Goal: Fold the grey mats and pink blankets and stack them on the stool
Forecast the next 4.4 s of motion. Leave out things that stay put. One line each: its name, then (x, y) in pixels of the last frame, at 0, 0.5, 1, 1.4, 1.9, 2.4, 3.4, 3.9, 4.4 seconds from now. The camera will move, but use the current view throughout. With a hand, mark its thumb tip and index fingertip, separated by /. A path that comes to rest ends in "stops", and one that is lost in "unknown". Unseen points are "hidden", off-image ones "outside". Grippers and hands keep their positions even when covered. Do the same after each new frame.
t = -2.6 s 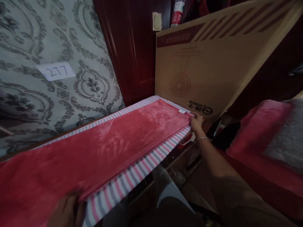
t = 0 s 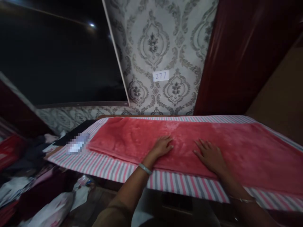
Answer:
pink plush blanket: (189, 145) (189, 145) (189, 145) (189, 145) (189, 145) (189, 145) (189, 145) (172, 143) (186, 145)
left hand: (173, 147)/(173, 140) (101, 137)/(96, 135) (123, 131)/(124, 127) (141, 137)/(142, 134) (137, 136)/(139, 137) (136, 134)/(136, 135) (116, 131)/(115, 128) (104, 133)/(101, 134) (153, 133)/(155, 128)

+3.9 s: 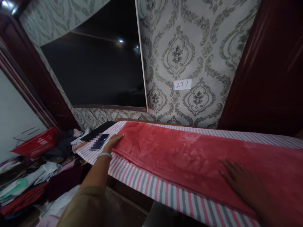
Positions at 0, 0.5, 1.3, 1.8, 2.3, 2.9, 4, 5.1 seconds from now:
pink plush blanket: (201, 158) (213, 162) (222, 160) (237, 164) (224, 166) (224, 164) (214, 161) (218, 163)
left hand: (124, 134)/(121, 135) (173, 142)/(175, 137) (169, 145)/(163, 143) (227, 152)/(227, 153) (171, 139)/(170, 133) (170, 140)/(169, 136) (168, 138)/(169, 135) (192, 131)/(193, 129)

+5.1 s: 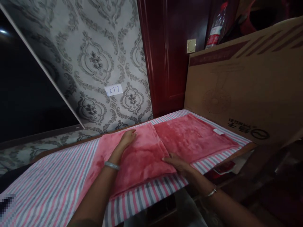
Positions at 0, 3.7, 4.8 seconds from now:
left hand: (135, 133)/(136, 131) (96, 201)/(99, 195) (87, 216)/(89, 202)
right hand: (162, 160)/(158, 158) (175, 156)/(176, 153) (180, 168)/(178, 156)

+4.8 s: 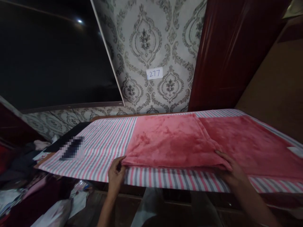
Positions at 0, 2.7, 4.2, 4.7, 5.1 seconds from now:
pink plush blanket: (196, 142) (170, 141) (142, 142) (143, 142) (125, 137)
left hand: (124, 166)/(125, 158) (133, 132)/(131, 127) (114, 161)/(113, 156) (117, 169)/(119, 167) (98, 155)/(100, 156)
right hand: (215, 168)/(215, 155) (195, 149)/(193, 146) (138, 125)/(137, 118) (140, 119)/(140, 121) unknown

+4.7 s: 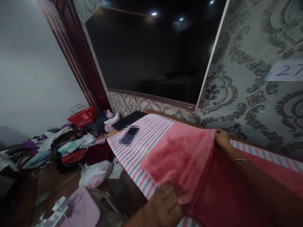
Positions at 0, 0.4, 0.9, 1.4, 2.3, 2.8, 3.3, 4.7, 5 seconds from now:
pink plush blanket: (223, 180) (221, 177) (226, 189) (244, 195) (277, 217) outside outside stops
left hand: (182, 207)/(186, 206) (163, 171)/(164, 172) (124, 116)/(119, 120) (185, 197)/(192, 195) (192, 207)/(202, 207) (200, 215)/(212, 214) (213, 194)/(212, 168) (195, 175)/(197, 166) (184, 151)/(180, 139)

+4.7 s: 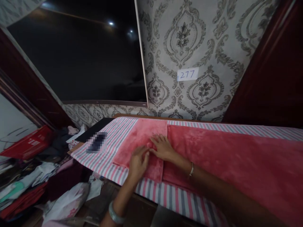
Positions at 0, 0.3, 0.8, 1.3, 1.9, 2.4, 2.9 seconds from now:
left hand: (148, 152)/(151, 146) (144, 140)/(142, 133) (143, 139)/(141, 132) (162, 131)/(160, 123) (176, 140)/(177, 134) stops
right hand: (150, 149)/(151, 137) (152, 162)/(151, 147) (154, 165)/(151, 152) (230, 160)/(225, 148) outside outside outside

